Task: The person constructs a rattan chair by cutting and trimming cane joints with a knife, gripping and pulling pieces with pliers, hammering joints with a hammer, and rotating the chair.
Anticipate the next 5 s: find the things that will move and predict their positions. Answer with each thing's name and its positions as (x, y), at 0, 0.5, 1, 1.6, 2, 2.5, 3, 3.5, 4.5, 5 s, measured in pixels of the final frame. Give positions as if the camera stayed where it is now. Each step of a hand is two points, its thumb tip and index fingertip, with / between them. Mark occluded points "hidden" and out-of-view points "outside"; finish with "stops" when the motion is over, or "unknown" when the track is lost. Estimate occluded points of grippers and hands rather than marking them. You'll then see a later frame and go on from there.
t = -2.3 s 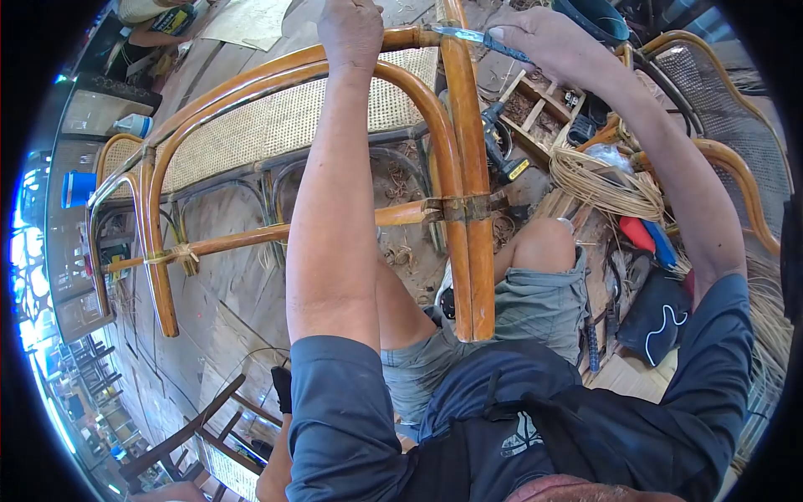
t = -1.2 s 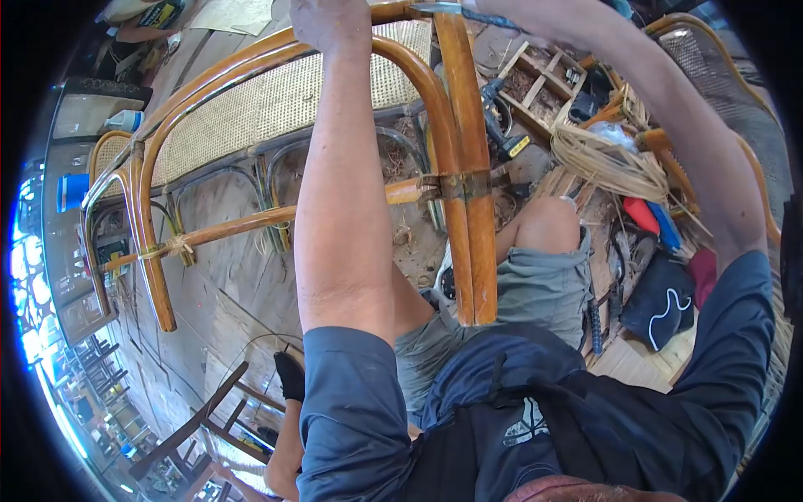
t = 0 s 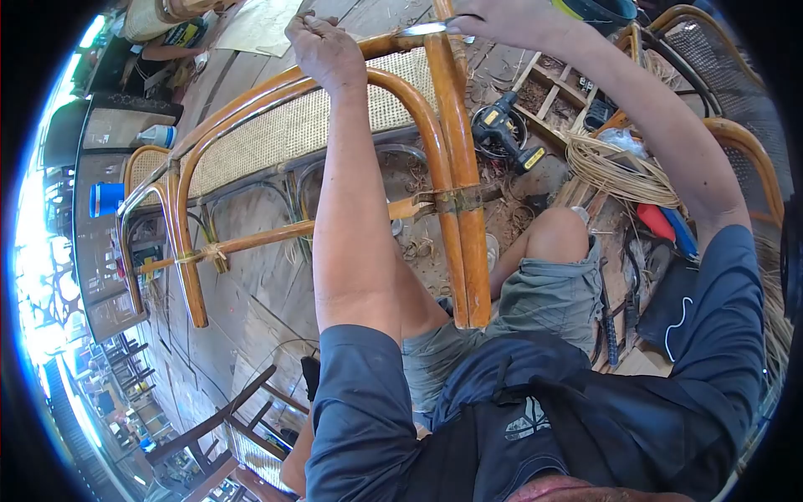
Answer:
rattan bench frame with woven cane seat: (295, 151) (290, 149) (277, 142) (280, 152) (283, 152) (284, 155) (345, 156) (382, 148) (390, 146) (334, 154)
knife with dark wrapped handle: (445, 26) (530, 43) (538, 76) (465, 26) (458, 27) (454, 27) (612, 133) (603, 324) hidden hidden
left hand: (317, 13)/(321, 14) (421, 30)/(398, 21) (415, 17)/(410, 30) outside (354, 3)/outside outside (376, 10)/outside (382, 20)/(374, 23) (407, 18)/(403, 24) (406, 5)/(404, 25)
right hand: (458, 23)/(463, 18) (537, 39)/(544, 61) (541, 101)/(538, 82) (489, 44)/(473, 19) (488, 32)/(479, 17) (464, 36)/(457, 12) (614, 154)/(615, 140) (601, 331)/(606, 323) (606, 361)/(616, 359) (611, 361)/(619, 352)

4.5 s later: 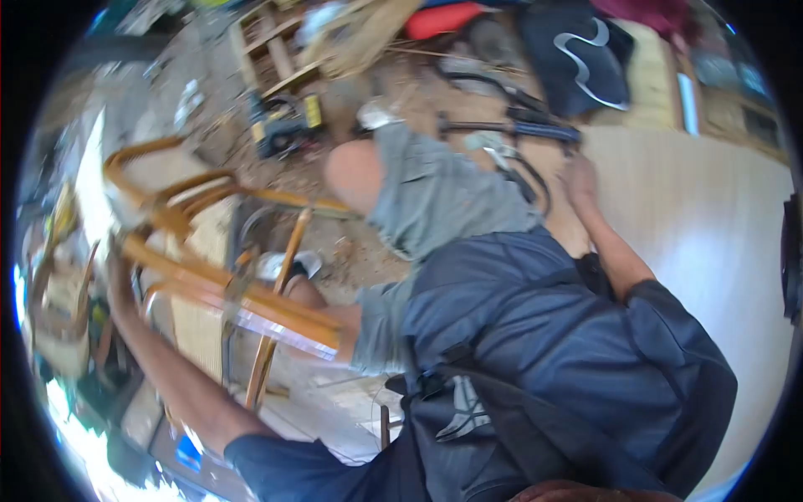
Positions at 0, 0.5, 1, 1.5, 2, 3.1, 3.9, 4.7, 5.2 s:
rattan bench frame with woven cane seat: (213, 276) (201, 326) (196, 322) (203, 309) (198, 309) (196, 313) (201, 301) (195, 319) (196, 316)
pliers with tan handles: hidden (571, 164) (246, 153) (182, 190) (162, 179) (194, 180) (522, 171) stops
hammer with dark patterned grip: (508, 128) (508, 128) (508, 128) (508, 128) (508, 128) (508, 128) (502, 127) (219, 224) (206, 215)
left hand: (120, 237)/(127, 229) (109, 239)/(126, 238) (122, 239)/(118, 230) (109, 238)/(123, 244) (105, 243)/(123, 249) (100, 245)/(119, 246) (118, 217)/(123, 226) (106, 240)/(124, 254) (104, 241)/(123, 254)
right hand: (563, 168)/(571, 156) (559, 172)/(559, 156) (216, 197)/(223, 186) (162, 205)/(175, 207) (145, 177)/(155, 209) (173, 186)/(195, 199) (510, 134)/(506, 113) (227, 211)/(245, 246) (211, 210)/(236, 244)

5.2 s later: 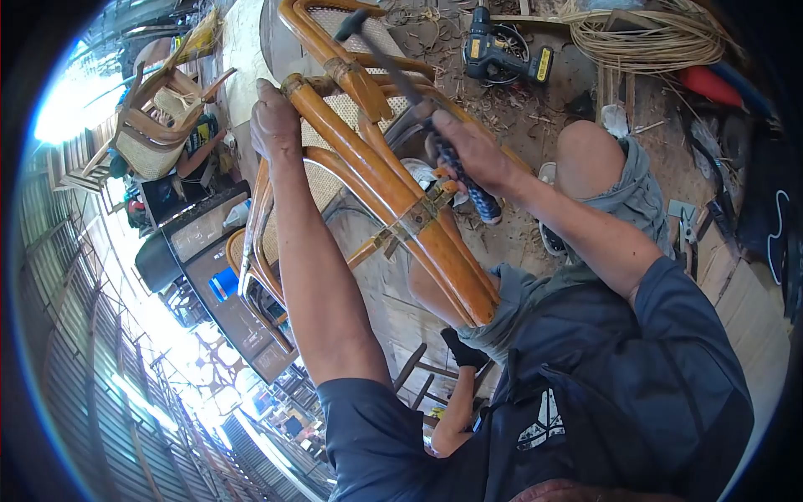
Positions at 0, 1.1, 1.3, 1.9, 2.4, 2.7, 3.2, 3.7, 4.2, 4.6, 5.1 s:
rattan bench frame with woven cane seat: (339, 201) (348, 197) (342, 189) (369, 180) (317, 221) (298, 234) (304, 232) (317, 224) (317, 226) (297, 233) (298, 234)
pliers with tan handles: (688, 260) (688, 260) (687, 259) (685, 254) (693, 255) (705, 165) (300, 63) (272, 79) (319, 56) (490, 35) (261, 67)
hammer with dark patterned grip: (424, 115) (683, 152) (694, 198) (707, 226) stops
left hand: (260, 79)/(277, 99) (274, 71)/(296, 88) (282, 94)/(269, 81) (302, 67)/(310, 67) (263, 84)/(279, 87) (274, 98)/(284, 94) (248, 134)/(260, 128) (247, 134)/(260, 132) (248, 135)/(259, 134) (282, 112)/(276, 98) (239, 149)/(231, 138)
right hand: (438, 116)/(440, 163) (686, 189)/(691, 169) (704, 236)/(712, 217) (685, 260)/(697, 244) (697, 273)/(701, 260) (689, 184)/(676, 160) (311, 45)/(296, 34) (278, 54)/(260, 52) (335, 60)/(329, 44) (486, 55)/(491, 50) (287, 67)/(266, 66)

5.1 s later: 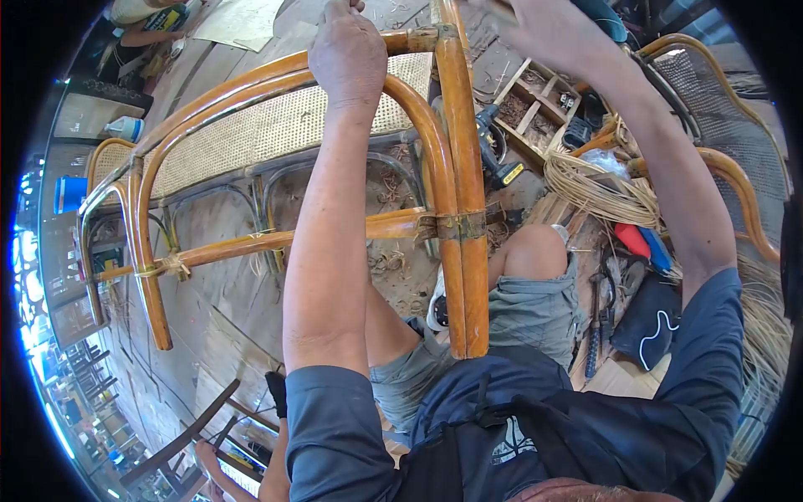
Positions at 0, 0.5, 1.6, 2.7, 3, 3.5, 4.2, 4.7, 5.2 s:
rattan bench frame with woven cane seat: (276, 157) (273, 162) (355, 159) (275, 159) (281, 148) (291, 134) (257, 163) (270, 162) (294, 137)
pliers with tan handles: (496, 8) (454, 12) (596, 312) hidden hidden hidden hidden hidden hidden
hammer with dark patterned grip: (595, 326) (595, 326) (595, 326) (553, 34) (486, 14) (505, 1) (497, 41) (494, 45) (579, 140)
left hand: (351, 11)/outside (352, 16)/outside (441, 22)/(417, 26) (380, 10)/(373, 20) (379, 23)/(367, 22) (430, 3)/(395, 31) outside/(389, 8) outside (446, 15)/(417, 29)
right hand: (507, 32)/(490, 9) (494, 27)/(492, 10) (582, 319)/(587, 320) (572, 47)/(571, 66) (493, 8)/(509, 23) (518, 17)/(509, 6) (522, 64)/(521, 44) (516, 75)/(513, 64) (584, 162)/(584, 154)

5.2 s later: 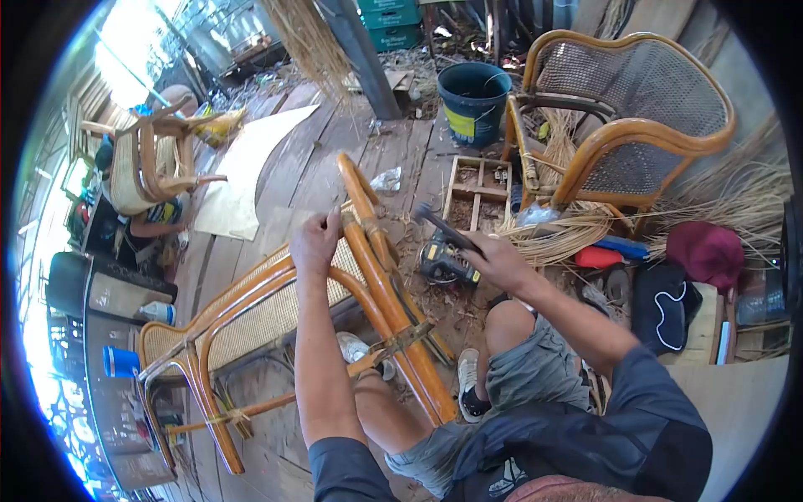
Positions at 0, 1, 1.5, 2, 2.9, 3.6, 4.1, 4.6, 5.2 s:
rattan bench frame with woven cane seat: (289, 320) (307, 335) (304, 331) (300, 335) (291, 366) (262, 395) (277, 382) (278, 362) (294, 387)
hammer with dark patterned grip: (458, 238) (592, 354) (591, 350) (590, 347) (583, 337) (584, 331) (590, 330) (584, 334) (582, 332)
left hand: (336, 210)/(330, 223) (345, 226)/(328, 222) (357, 215)/(331, 223) (352, 216)/(331, 220) (364, 311)/(340, 298) (374, 342)/(374, 338) (368, 342)/(378, 340) (339, 337)/(348, 337) (409, 351)/(396, 340)
right hand: (465, 254)/(467, 245) (583, 353)/(587, 339) (583, 351)/(588, 337) (583, 349)/(588, 336) (582, 345)/(588, 335) (582, 341)/(584, 334) (584, 341)/(586, 336) (584, 340)/(589, 330) (583, 342)/(589, 330)

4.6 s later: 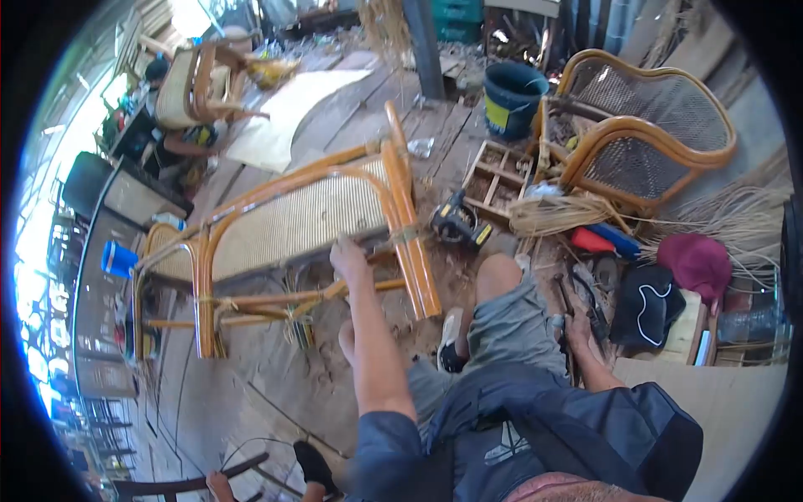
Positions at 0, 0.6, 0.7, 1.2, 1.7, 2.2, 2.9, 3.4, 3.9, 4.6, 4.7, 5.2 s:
rattan bench frame with woven cane seat: (289, 245) (307, 239) (311, 236) (294, 232) (287, 237) (282, 271) (290, 254) (264, 247) (257, 247) (268, 241) (269, 242) (283, 241)
left hand: (351, 235)/(358, 239) (413, 237)/(405, 226) (414, 236)/(405, 227) (407, 218)/(398, 226) (384, 219)/(383, 226) (366, 239)/(378, 240) (355, 229)/(357, 223) (381, 228)/(388, 233) (350, 253)/(362, 249) (408, 260)/(413, 251) (407, 259)/(415, 252) (401, 254)/(412, 255)
right hand: (568, 316)/(574, 309) (566, 318)/(573, 308) (567, 317)/(573, 308) (567, 318)/(573, 311) (569, 319)/(575, 312) (569, 316)/(571, 310) (573, 318)/(572, 310) (532, 273)/(535, 264) (432, 239)/(426, 231) (425, 258)/(416, 249) (429, 262)/(421, 253) (439, 237)/(426, 229)

